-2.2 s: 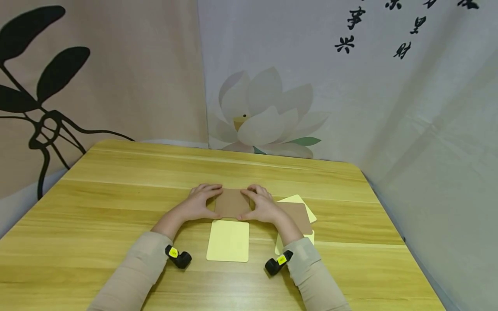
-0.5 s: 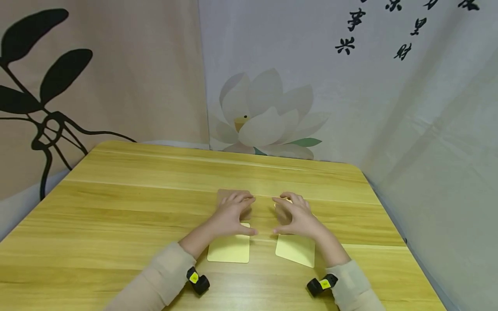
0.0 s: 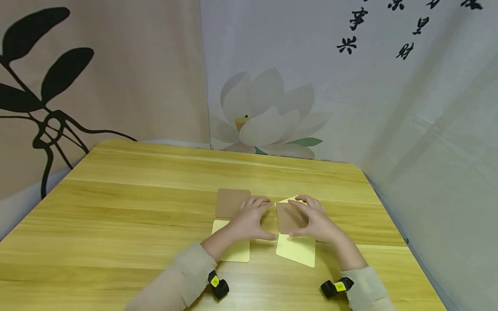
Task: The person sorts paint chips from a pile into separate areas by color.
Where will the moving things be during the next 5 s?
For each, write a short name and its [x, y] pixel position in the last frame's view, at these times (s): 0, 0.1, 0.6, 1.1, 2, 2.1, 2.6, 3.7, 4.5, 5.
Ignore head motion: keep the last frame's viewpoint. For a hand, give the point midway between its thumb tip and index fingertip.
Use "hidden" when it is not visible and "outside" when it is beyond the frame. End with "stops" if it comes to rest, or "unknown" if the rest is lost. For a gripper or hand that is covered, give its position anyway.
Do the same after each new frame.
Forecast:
brown square paint chip: [293, 219] [293, 219] [295, 218] [295, 218] [295, 219] [294, 219] [286, 215] [254, 205] [237, 202] [233, 202]
left hand: [270, 219] [273, 219] [280, 219] [280, 219] [279, 218] [279, 218] [271, 215] [239, 205] [223, 202] [219, 202]
right hand: [283, 217] [286, 217] [292, 217] [293, 218] [292, 218] [291, 217] [285, 214] [253, 205] [236, 203] [232, 202]

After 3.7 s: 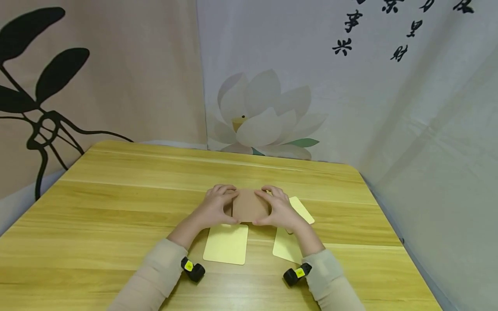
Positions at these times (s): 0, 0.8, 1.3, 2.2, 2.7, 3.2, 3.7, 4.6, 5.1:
brown square paint chip: [251, 206] [233, 202] stops
left hand: [235, 206] [220, 203] [216, 203] [216, 202] [223, 201] [237, 206] [254, 212] [281, 218] [282, 217]
right hand: [249, 206] [233, 203] [229, 203] [232, 203] [244, 205] [264, 210] [281, 213] [293, 210] [294, 211]

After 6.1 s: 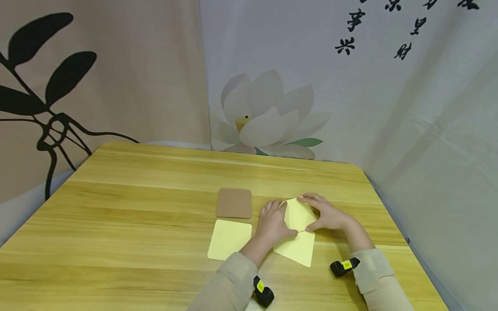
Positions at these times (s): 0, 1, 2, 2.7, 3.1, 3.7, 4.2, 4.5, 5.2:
yellow square paint chip: [298, 215] [298, 219] [267, 222] [243, 232] [235, 236] [229, 241] stops
left hand: [287, 218] [285, 223] [253, 224] [230, 231] [222, 236] [218, 240] [218, 243] [218, 241] [237, 227]
right hand: [297, 213] [297, 218] [268, 223] [249, 234] [240, 238] [236, 241] [236, 242] [237, 242] [260, 228]

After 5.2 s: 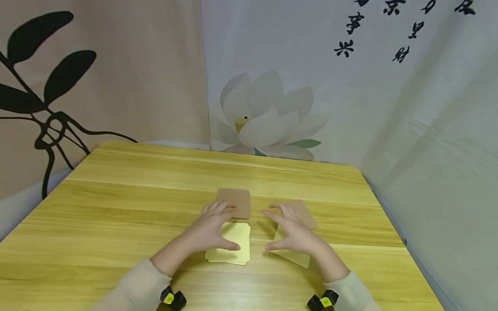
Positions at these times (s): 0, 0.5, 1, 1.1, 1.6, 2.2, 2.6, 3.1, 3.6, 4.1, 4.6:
brown square paint chip: [301, 214] [301, 214] [301, 214] [301, 214] [301, 214] [296, 216] [297, 217] [298, 219] [299, 221] [299, 223] [301, 225]
left hand: [235, 228] [256, 224] [272, 223] [274, 222] [284, 221] [286, 220] [286, 221] [286, 222] [287, 223] [288, 225] [289, 227]
right hand: [259, 228] [279, 224] [292, 219] [293, 218] [297, 215] [298, 215] [297, 216] [296, 218] [296, 220] [297, 222] [299, 223]

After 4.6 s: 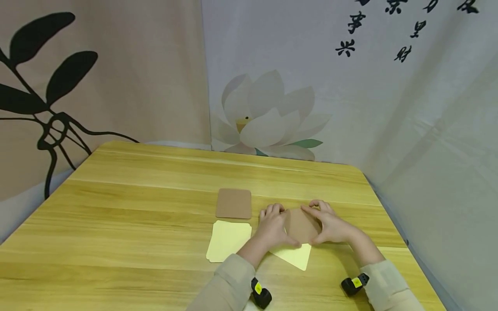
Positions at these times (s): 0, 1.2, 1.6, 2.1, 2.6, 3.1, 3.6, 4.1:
brown square paint chip: [302, 225] [275, 213] [261, 208] [245, 203] [237, 201] stops
left hand: [291, 227] [263, 213] [249, 208] [234, 203] [226, 200] stops
right hand: [301, 223] [274, 212] [260, 207] [246, 202] [237, 199] [233, 200] [233, 201] [238, 202]

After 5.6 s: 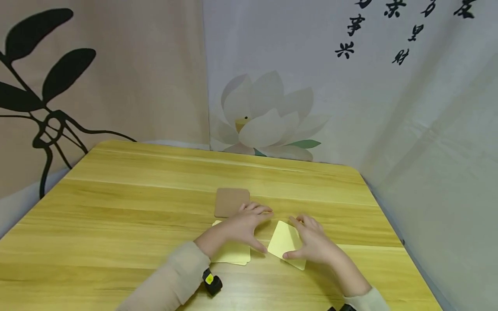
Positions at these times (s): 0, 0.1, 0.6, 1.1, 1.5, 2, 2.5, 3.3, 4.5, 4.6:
yellow square paint chip: [288, 244] [288, 244] [288, 244] [295, 247] [298, 247] [297, 245] [298, 245] [291, 239] [254, 232] [249, 233]
left hand: [267, 232] [269, 234] [276, 239] [277, 239] [277, 240] [278, 240] [278, 240] [274, 235] [236, 230] [233, 231]
right hand: [281, 235] [284, 238] [292, 246] [295, 247] [294, 248] [293, 247] [292, 246] [291, 239] [255, 233] [251, 233]

